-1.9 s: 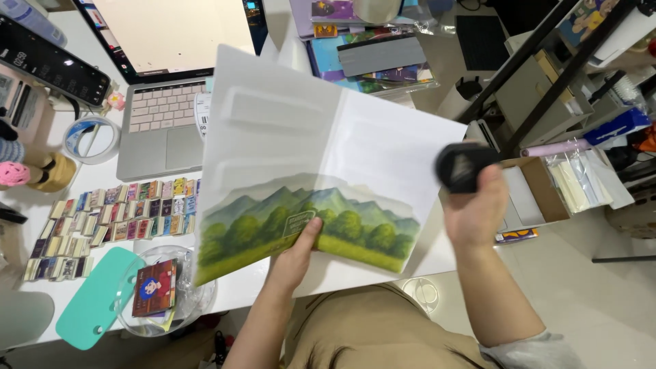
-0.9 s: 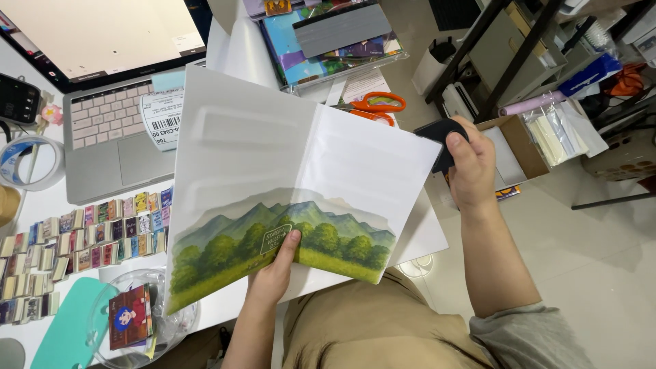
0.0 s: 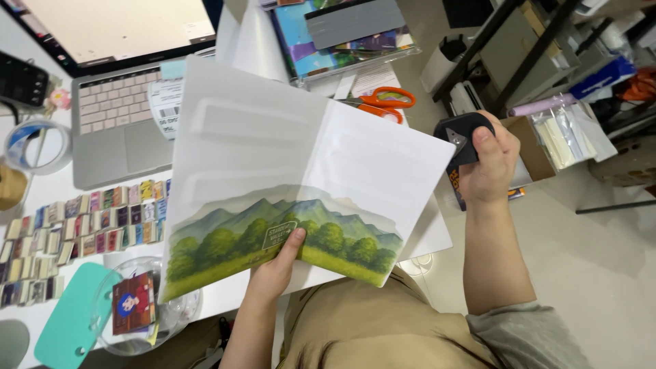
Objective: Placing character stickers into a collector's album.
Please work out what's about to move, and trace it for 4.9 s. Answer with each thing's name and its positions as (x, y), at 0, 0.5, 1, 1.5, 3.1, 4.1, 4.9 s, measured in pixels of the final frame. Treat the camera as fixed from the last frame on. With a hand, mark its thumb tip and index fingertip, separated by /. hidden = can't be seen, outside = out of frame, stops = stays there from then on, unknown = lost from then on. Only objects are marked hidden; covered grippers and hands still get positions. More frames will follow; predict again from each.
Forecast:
album with mountain landscape print: (303, 187) (302, 187) (297, 186) (248, 188) (250, 188) (320, 235) (332, 237)
black corner punch: (462, 138) (452, 145) (445, 139) (435, 113) hidden hidden hidden
left hand: (306, 230)/(295, 221) (305, 225)/(289, 218) (296, 231)/(296, 223) (269, 237)/(287, 231) (272, 230)/(279, 232) (271, 306)/(249, 277) (260, 300)/(248, 273)
right hand: (476, 130)/(468, 151) (463, 134)/(449, 150) (458, 136)/(445, 124) (459, 106)/(442, 99) outside (385, 175)/(375, 145) (281, 161)/(257, 113)

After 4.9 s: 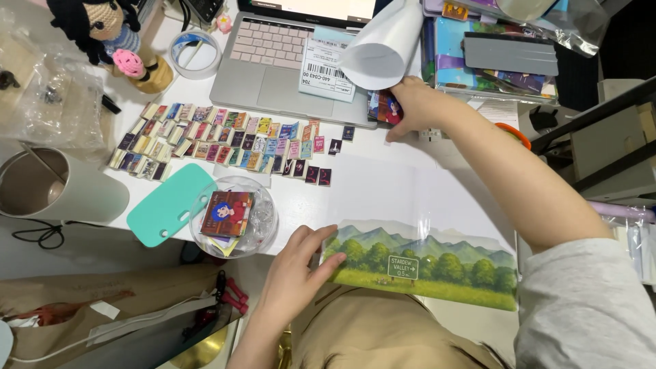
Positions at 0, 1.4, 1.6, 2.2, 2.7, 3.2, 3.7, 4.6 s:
stack of character stickers: (384, 108) (400, 240) (400, 236) (364, 239) (359, 230) (377, 238) (350, 225) (356, 223)
blue-haired woman sticker: hidden (409, 241) (408, 236) (371, 240) (368, 230) (439, 243) (462, 238) (418, 263)
man in blue jacket sticker: hidden hidden hidden hidden hidden (384, 237) (358, 223) (363, 222)
left hand: (342, 255)/(333, 228) (390, 212)/(412, 216) (395, 210)/(414, 203) (373, 240)/(385, 203) (367, 233)/(375, 209) (388, 237)/(392, 208) (352, 216)/(360, 196) (359, 217)/(365, 197)
right hand: (390, 143)/(387, 91) (410, 277)/(398, 190) (417, 268)/(404, 197) (442, 158)/(434, 155) (381, 174)/(383, 143) (446, 248)/(449, 226) (460, 255)/(470, 214) (424, 293)/(418, 256)

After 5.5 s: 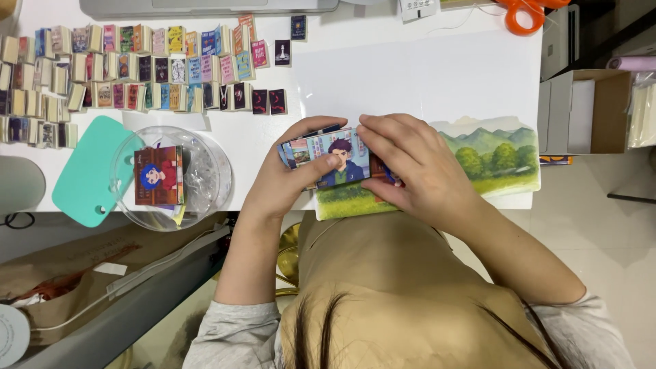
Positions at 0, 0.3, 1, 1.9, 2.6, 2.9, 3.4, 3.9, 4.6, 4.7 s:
stack of character stickers: (326, 157) (327, 162) (326, 167) (284, 142) (293, 142) (294, 141) (348, 155) (345, 139) (341, 126) (340, 127)
man in blue jacket sticker: (340, 158) (341, 163) (341, 168) (342, 185) (345, 185) (343, 184) (347, 180) stops
blonde woman sticker: hidden hidden hidden (287, 141) (295, 142) (296, 140) (365, 159) (501, 116) (502, 141) (501, 142)
man in green varsity jacket sticker: hidden hidden hidden hidden hidden hidden hidden (349, 141) (343, 128) (342, 129)
left hand: (336, 163)/(340, 124) (339, 168)/(344, 127) (340, 176)/(343, 134) (267, 122)/(284, 95) (267, 122)/(293, 97) (265, 121)/(292, 94) (363, 151)/(370, 121) (357, 130)/(367, 104) (349, 115)/(355, 94) (345, 111)/(351, 88)
right hand: (366, 185)/(361, 128) (362, 198)/(371, 125) (369, 155)/(364, 136) (358, 208)/(353, 157) (359, 207)/(353, 161) (358, 208)/(353, 160) (376, 184)/(389, 125) (515, 152)/(517, 95) (512, 176)/(517, 119) (510, 179)/(518, 118)

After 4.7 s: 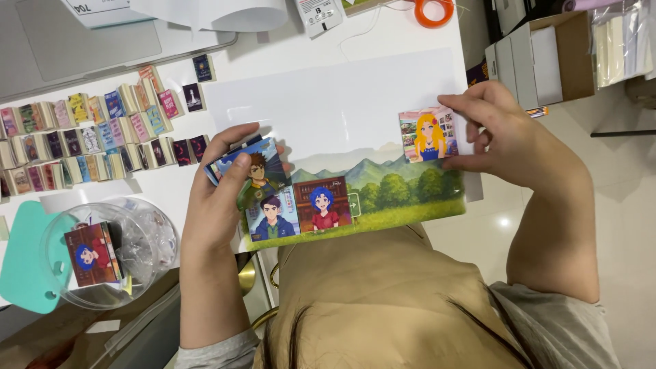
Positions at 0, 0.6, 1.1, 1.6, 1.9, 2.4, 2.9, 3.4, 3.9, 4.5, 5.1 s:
stack of character stickers: (250, 172) (292, 194) (272, 179) (247, 178) (249, 176) (253, 175) (256, 176) (256, 176) (255, 179) (273, 185) (228, 188)
blonde woman sticker: (428, 135) (414, 141) (414, 141) (414, 141) (414, 141) (427, 139) (428, 136) (428, 133) (423, 126) (412, 124) (412, 124)
man in green varsity jacket sticker: (255, 172) (313, 193) (338, 165) (369, 146) (371, 145) (362, 137) stops
long-haired man in red coat sticker: hidden hidden (285, 175) (256, 177) (258, 176) (261, 176) (262, 178) (264, 178) (261, 177) (300, 181) (307, 140)
left hand: (248, 157)/(252, 128) (307, 190)/(305, 144) (287, 177)/(278, 128) (258, 174)/(250, 134) (260, 172)/(253, 133) (263, 171)/(256, 131) (262, 169)/(256, 131) (264, 172)/(259, 134) (222, 161)/(250, 130) (290, 186)/(276, 144) (203, 169)/(212, 142)
right hand: (450, 169)/(441, 105) (332, 218)/(324, 155) (357, 181)/(356, 130) (396, 174)/(388, 120) (397, 172)/(388, 119) (435, 165)/(435, 113) (434, 161)/(434, 109) (434, 157)/(431, 106) (431, 152)/(428, 100) (312, 205)/(299, 150) (330, 170)/(310, 113)

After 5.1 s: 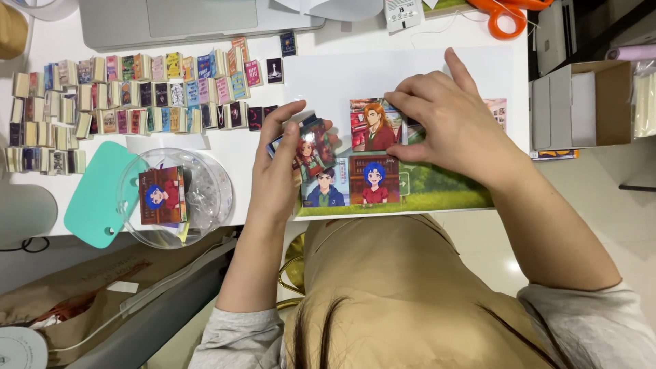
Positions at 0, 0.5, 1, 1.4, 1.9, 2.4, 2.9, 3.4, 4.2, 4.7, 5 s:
stack of character stickers: (308, 149) (306, 148) (299, 145) (257, 143) (303, 148) (325, 147) (332, 149) (352, 151) (340, 149) (356, 163) hidden
woman with red braid sticker: (311, 152) (310, 150) (318, 149) (321, 131) (332, 122) stops
blond man sticker: hidden hidden hidden (261, 143) (310, 147) (435, 102) (488, 77) (484, 72) stops
red-haired woman at sunset sticker: hidden hidden hidden hidden hidden (327, 149) (331, 151) (356, 152) (432, 75) (429, 82) (429, 82)
woman in nurse uniform sticker: hidden hidden hidden hidden hidden hidden hidden hidden (338, 149) (391, 153) (438, 116)
man in dark green suit sticker: hidden hidden hidden hidden hidden hidden hidden hidden hidden (349, 166) (341, 149)
left hand: (293, 126)/(301, 105) (301, 137)/(303, 103) (316, 140)/(304, 107) (235, 127)/(235, 102) (294, 135)/(293, 104) (326, 129)/(329, 105) (333, 135)/(338, 107) (352, 139)/(354, 105) (335, 153)/(335, 102) (366, 146)/(367, 110) (343, 120)/(337, 86)
right hand: (396, 153)/(390, 97) (395, 154)/(386, 100) (347, 171)/(330, 109) (338, 161)/(331, 98) (346, 177)/(326, 93) (438, 147)/(451, 66) (491, 114)/(506, 47) (417, 171)/(423, 94) (448, 70)/(454, 39) (414, 162)/(415, 132) (454, 126)/(458, 80)

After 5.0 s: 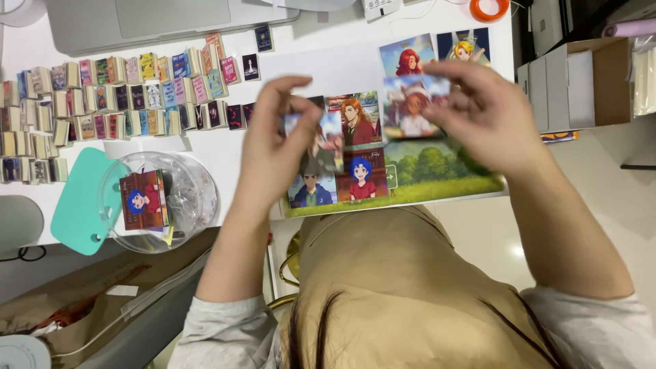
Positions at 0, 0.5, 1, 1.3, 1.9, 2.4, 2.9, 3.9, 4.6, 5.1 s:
woman in nurse uniform sticker: (415, 106) (348, 62) (354, 74) (357, 75) (357, 75) (357, 75) (357, 75) (357, 75) (357, 75) hidden
man in dark green suit sticker: (320, 144) (301, 72) (314, 84) (308, 89) stops
curled white backing paper: (308, 5) (308, 5) (308, 5) (308, 5) outside outside outside outside stops
left hand: (316, 113)/(307, 79) (297, 40)/(292, 22) (306, 59)/(308, 53) (307, 50)/(300, 35) (280, 20)/outside (297, 45)/(289, 24) (310, 45)/(301, 18) (314, 32)/(308, 12) (350, 39)/(346, 26) (408, 89)/(396, 38)
right hand: (429, 113)/(429, 66) (358, 71)/(352, 37) (362, 80)/(358, 52) (355, 22)/outside outside outside outside outside outside (478, 114)/(485, 90)

